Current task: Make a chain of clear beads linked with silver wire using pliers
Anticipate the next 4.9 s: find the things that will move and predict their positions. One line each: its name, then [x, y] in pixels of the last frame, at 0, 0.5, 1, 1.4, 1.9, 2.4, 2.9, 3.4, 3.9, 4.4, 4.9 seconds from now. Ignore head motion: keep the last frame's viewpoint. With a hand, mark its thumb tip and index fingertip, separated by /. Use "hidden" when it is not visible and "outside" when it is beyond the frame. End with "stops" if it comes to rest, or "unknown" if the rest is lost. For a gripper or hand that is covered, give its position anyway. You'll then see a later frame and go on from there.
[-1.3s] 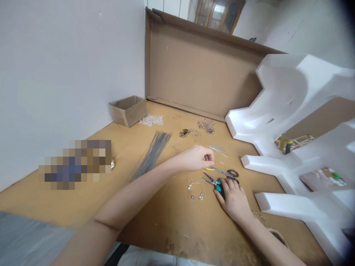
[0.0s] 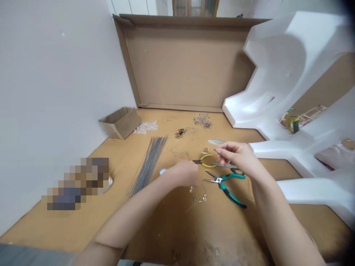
clear bead and silver wire chain: [199, 194] [200, 176] [199, 165] [208, 154] [211, 145] [207, 148] [213, 165] stops
short silver wire piece: [214, 151] [213, 154] [209, 159] [216, 147] [220, 145] [223, 144] [220, 149] [217, 154] [217, 155] [220, 156] [219, 153]
left hand: [198, 186]/[192, 182] [205, 169]/[205, 170] [208, 154]/[206, 157] [200, 137]/[207, 139] [211, 147]/[210, 149] [204, 142]/[201, 145] [212, 162]/[208, 162] [213, 163]/[209, 162] [214, 163]/[211, 163] [213, 158]/[211, 163] [212, 154]/[211, 159]
right hand: [216, 149]/[217, 153] [217, 155]/[218, 159] [211, 159]/[211, 163] [221, 149]/[218, 152] [227, 148]/[223, 148] [229, 145]/[227, 149] [225, 150]/[220, 151] [222, 156]/[216, 159] [222, 156]/[218, 161] [225, 157]/[223, 159] [225, 154]/[223, 154]

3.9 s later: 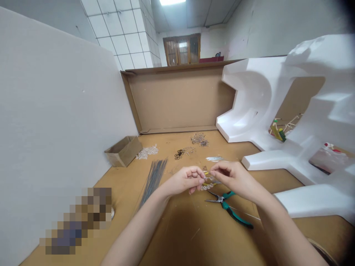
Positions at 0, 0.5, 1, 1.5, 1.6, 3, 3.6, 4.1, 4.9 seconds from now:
clear bead and silver wire chain: [207, 183] [206, 185] [206, 183] [205, 182] [207, 182] [198, 192] [192, 180] [193, 179] [195, 182]
left hand: [206, 180]/[205, 180] [204, 175]/[204, 180] [203, 171]/[204, 177] [202, 172]/[202, 177] [203, 171]/[203, 177] [204, 176]/[206, 170] [194, 165]/[194, 165] [192, 164]/[193, 163] [198, 170]/[198, 170]
right hand: [212, 173]/[210, 177] [213, 173]/[212, 175] [214, 170]/[213, 171] [213, 171]/[213, 172] [213, 170]/[214, 171] [200, 178]/[204, 179] [202, 172]/[200, 171] [200, 174]/[200, 174] [199, 174]/[199, 177]

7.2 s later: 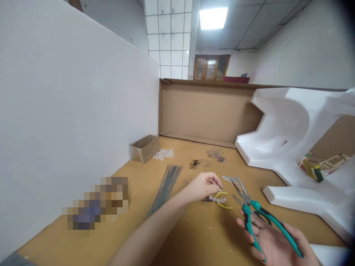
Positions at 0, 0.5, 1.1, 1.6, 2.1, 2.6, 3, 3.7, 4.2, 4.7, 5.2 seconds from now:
green-handled needle-nose pliers: [251, 209] [257, 213] [251, 225] [259, 224] [260, 226] [260, 228] [260, 229] [262, 233] [262, 233] [261, 234] [262, 236]
clear bead and silver wire chain: [219, 198] [218, 197] [224, 204] [218, 206] [221, 208] [221, 208] [221, 208] [221, 211] stops
left hand: [218, 191]/[221, 188] [219, 189]/[221, 187] [230, 198]/[228, 195] [221, 199]/[225, 192] [224, 202]/[226, 197] [223, 202]/[226, 198] [223, 202]/[226, 198] [223, 199]/[226, 196] stops
right hand: [282, 220]/[245, 213] [266, 226]/[249, 217] [261, 240]/[242, 231] [279, 249]/[255, 217] [280, 249]/[257, 216] [283, 249]/[259, 216] [283, 251]/[258, 219] [288, 257]/[263, 236] [290, 259]/[263, 235] [286, 257]/[260, 237] [283, 259]/[266, 250]

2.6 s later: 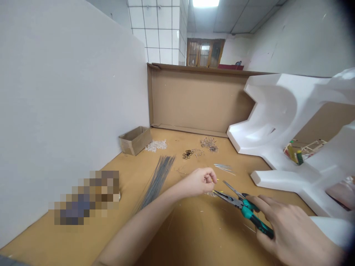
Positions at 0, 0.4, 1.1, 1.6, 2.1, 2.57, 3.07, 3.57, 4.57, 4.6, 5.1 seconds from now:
green-handled needle-nose pliers: [246, 208] [246, 209] [248, 212] [248, 213] [247, 213] [247, 215] [247, 215] [260, 200] [244, 178] [244, 178] [238, 186]
clear bead and silver wire chain: [211, 194] [211, 194] [211, 196] [211, 197] [211, 197] [211, 198] [212, 198] [210, 191] [222, 189] [222, 190] [220, 196]
left hand: [214, 188]/[216, 184] [213, 188]/[216, 184] [213, 185]/[217, 183] [212, 185]/[217, 183] [213, 184]/[216, 182] [213, 184]/[216, 182] [217, 181]/[218, 181] [217, 180]/[214, 179] [225, 182]/[221, 181] stops
right hand: [265, 224]/[246, 198] [266, 226]/[245, 200] [269, 231]/[249, 215] [271, 233]/[248, 215] [268, 231]/[246, 216] [265, 233]/[250, 227] [263, 232]/[254, 232] [259, 210]/[253, 206] [236, 182]/[232, 178] [237, 182]/[233, 178] [231, 194]/[229, 190]

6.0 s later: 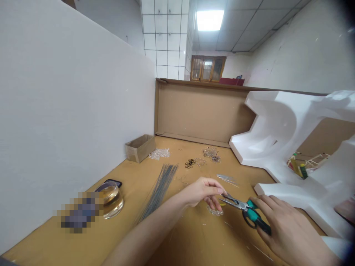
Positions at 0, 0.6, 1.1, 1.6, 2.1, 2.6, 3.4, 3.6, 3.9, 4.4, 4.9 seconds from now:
green-handled needle-nose pliers: [250, 211] [249, 214] [251, 217] [249, 214] [250, 216] [251, 216] [252, 219] [252, 216] [253, 218] [254, 217] [258, 220]
clear bead and silver wire chain: [215, 210] [215, 214] [214, 213] [216, 212] [217, 212] [221, 211] [220, 207] [220, 207] [221, 209] [223, 210] [219, 205]
left hand: [225, 193]/[226, 195] [225, 194]/[225, 195] [227, 195]/[226, 198] [227, 196]/[229, 199] [229, 199]/[231, 202] [226, 192]/[228, 198] [226, 191]/[221, 194] [226, 194]/[222, 197] [227, 195]/[223, 199] [228, 195]/[224, 199] [225, 191]/[222, 196]
right hand: [261, 218]/[251, 205] [261, 225]/[249, 210] [265, 228]/[252, 215] [265, 226]/[253, 216] [264, 229]/[255, 223] [267, 235]/[263, 233] [267, 236]/[261, 233] [270, 239]/[268, 237] [270, 240]/[262, 235] [269, 233]/[256, 216] [272, 234]/[258, 214]

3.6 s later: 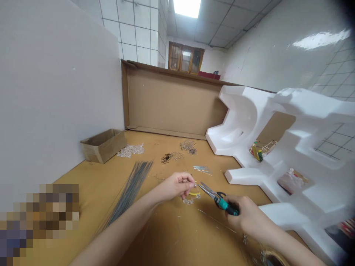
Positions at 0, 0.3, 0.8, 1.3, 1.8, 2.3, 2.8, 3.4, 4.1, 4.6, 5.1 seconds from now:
green-handled needle-nose pliers: [220, 201] [221, 203] [222, 201] [224, 203] [224, 204] [224, 205] [226, 207] [228, 209] [230, 209] [229, 213] [230, 216]
clear bead and silver wire chain: [191, 199] [192, 200] [194, 201] [190, 197] [192, 200] [195, 200] [196, 199] [197, 202] [198, 204] [198, 207] [200, 212]
left hand: [197, 186]/[194, 189] [198, 186]/[195, 191] [198, 186]/[195, 190] [196, 183]/[194, 187] [198, 186]/[195, 191] [198, 189]/[196, 193] [198, 187]/[197, 189] [199, 188]/[200, 192] [202, 189]/[199, 193] [202, 190]/[204, 195] [206, 204]/[205, 204]
right hand: [233, 218]/[231, 217] [233, 218]/[227, 216] [232, 213]/[223, 200] [234, 213]/[225, 198] [234, 216]/[224, 199] [232, 215]/[224, 198] [233, 221]/[223, 209] [233, 224]/[223, 213] [235, 220]/[227, 206] [235, 227]/[226, 220] [234, 230]/[226, 220]

